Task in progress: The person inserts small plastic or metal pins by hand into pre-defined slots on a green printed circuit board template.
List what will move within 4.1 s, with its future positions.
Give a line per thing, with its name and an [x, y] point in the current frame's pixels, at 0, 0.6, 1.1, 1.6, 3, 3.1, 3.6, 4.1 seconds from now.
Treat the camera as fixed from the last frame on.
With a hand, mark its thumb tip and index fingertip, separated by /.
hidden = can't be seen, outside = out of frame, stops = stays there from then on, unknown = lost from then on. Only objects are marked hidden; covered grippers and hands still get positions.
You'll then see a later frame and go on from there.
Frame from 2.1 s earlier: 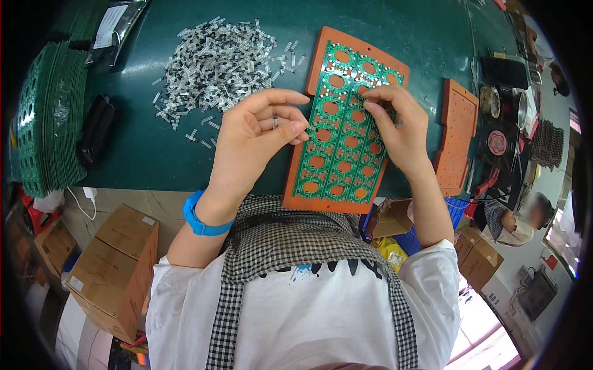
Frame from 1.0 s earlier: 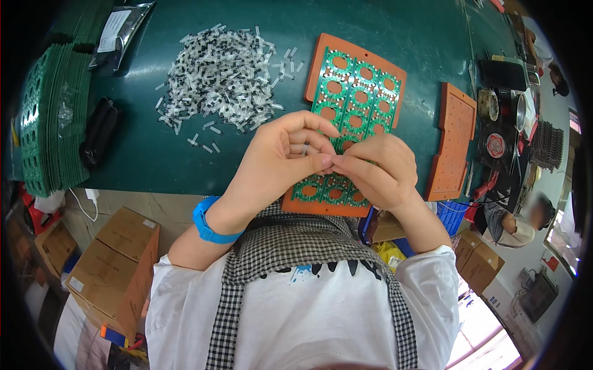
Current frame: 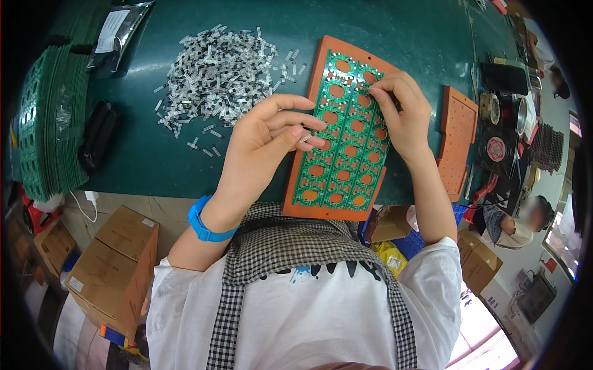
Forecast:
handful of small clear and black pins: [305, 137] [312, 143] [334, 161] [330, 156] [315, 134] [316, 135] [317, 134] [331, 151]
left hand: [302, 124]/[309, 104] [305, 134]/[312, 98] [325, 157]/[338, 92] [334, 161]/[339, 102] [307, 134]/[306, 105] [307, 135]/[307, 106] [309, 135]/[310, 106] [325, 148]/[327, 111]
right hand: [372, 90]/[378, 88] [372, 99]/[374, 92] [343, 156]/[331, 144] [338, 154]/[333, 148] [381, 72]/[383, 67] [381, 70]/[382, 67] [380, 69]/[381, 65] [344, 155]/[343, 128]

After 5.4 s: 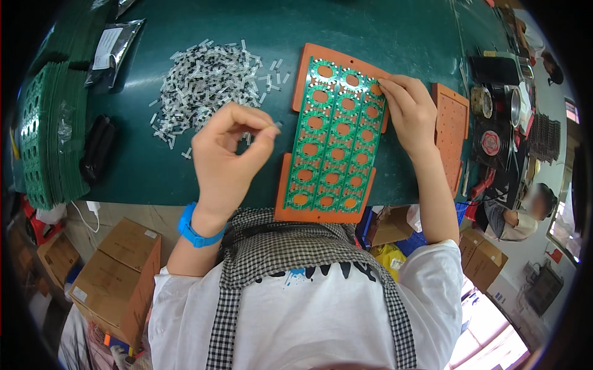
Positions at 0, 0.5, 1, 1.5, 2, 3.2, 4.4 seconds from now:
handful of small clear and black pins: [277, 127] [322, 156] hidden hidden hidden hidden hidden
left hand: [271, 129]/[263, 120] [314, 161]/[309, 131] [252, 117]/[247, 105] [256, 121]/[257, 111] [311, 160]/[310, 119] [240, 111]/[243, 100] [295, 153]/[299, 138]
right hand: [386, 89]/[386, 79] [324, 163]/[322, 153] [382, 103]/[385, 101] [380, 104]/[384, 101] [331, 164]/[330, 143] [378, 127]/[381, 121] [315, 142]/[323, 136]

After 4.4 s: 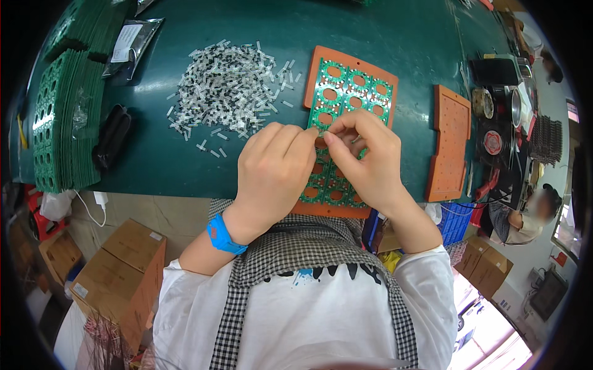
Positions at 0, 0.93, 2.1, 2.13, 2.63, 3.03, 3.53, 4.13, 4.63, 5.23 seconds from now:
left hand: [307, 148]/[311, 133] [266, 116]/[265, 109] [328, 179]/[336, 157] [326, 178]/[334, 156] [308, 162]/[312, 135] [313, 166]/[315, 142] [320, 176]/[323, 149] [347, 208]/[359, 181] [278, 98]/[274, 91] [276, 79]/[282, 65]
right hand: [326, 137]/[333, 132] [380, 147]/[384, 142] [347, 197]/[352, 190] [353, 193]/[358, 187] [372, 168]/[377, 163] [370, 169]/[376, 165] [372, 171]/[373, 162] [352, 218]/[353, 216] [370, 188]/[372, 184] [365, 193]/[369, 189]

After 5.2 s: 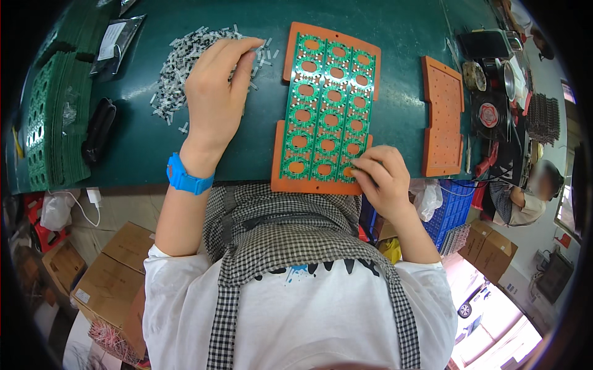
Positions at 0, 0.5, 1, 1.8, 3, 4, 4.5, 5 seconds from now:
green circuit board on orange jig: [330, 110] [330, 110] [333, 115] [353, 125] [348, 125] stops
left hand: [253, 56]/[258, 42] [279, 39]/[277, 33] [318, 36]/[319, 36] [299, 128]/[298, 115] [243, 98]/[239, 93] [314, 125]/[313, 96] [292, 111]/[293, 93] [295, 109]/[297, 92]
right hand: [357, 170]/[361, 164] [356, 169]/[359, 166] [347, 194]/[336, 192] [343, 51]/[340, 41] [342, 57]/[344, 56] [327, 130]/[329, 118] [341, 82]/[344, 78] [339, 93]/[338, 82]

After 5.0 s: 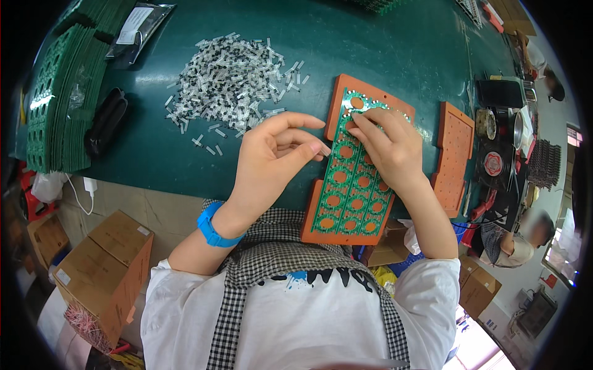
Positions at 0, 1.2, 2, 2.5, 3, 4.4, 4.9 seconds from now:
left hand: [315, 142]/[319, 123] [299, 133]/[299, 125] [320, 175]/[325, 145] [302, 187]/[302, 164] [294, 184]/[296, 180] [234, 135]/[226, 125] [286, 172]/[290, 172]
right hand: [357, 129]/[359, 118] [356, 141]/[360, 138] [345, 169]/[349, 155] [351, 174]/[354, 170] [349, 164]/[354, 159] [342, 190]/[348, 186] [340, 199]/[343, 189]

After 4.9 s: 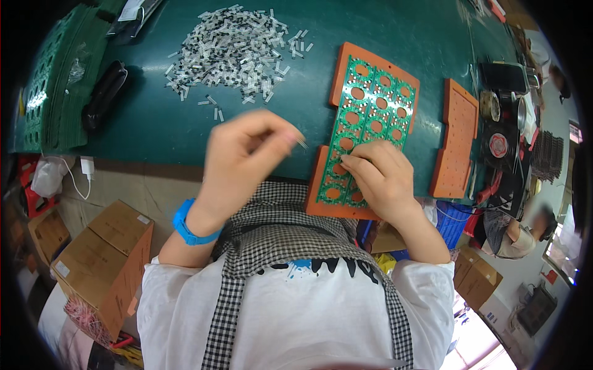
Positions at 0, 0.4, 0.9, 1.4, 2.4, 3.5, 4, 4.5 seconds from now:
left hand: [291, 136]/[295, 137] [312, 150]/[315, 158] [315, 160]/[323, 151] [328, 190]/[339, 148] [309, 157]/[310, 148] [226, 110]/[213, 103] [220, 114]/[212, 106] [292, 142]/[295, 127]
right hand: [346, 171]/[350, 160] [348, 170]/[353, 160] [348, 168]/[351, 164] [343, 204]/[346, 190] [343, 183]/[348, 179] [370, 188]/[373, 183] [363, 188]/[369, 183] [365, 192]/[366, 181]

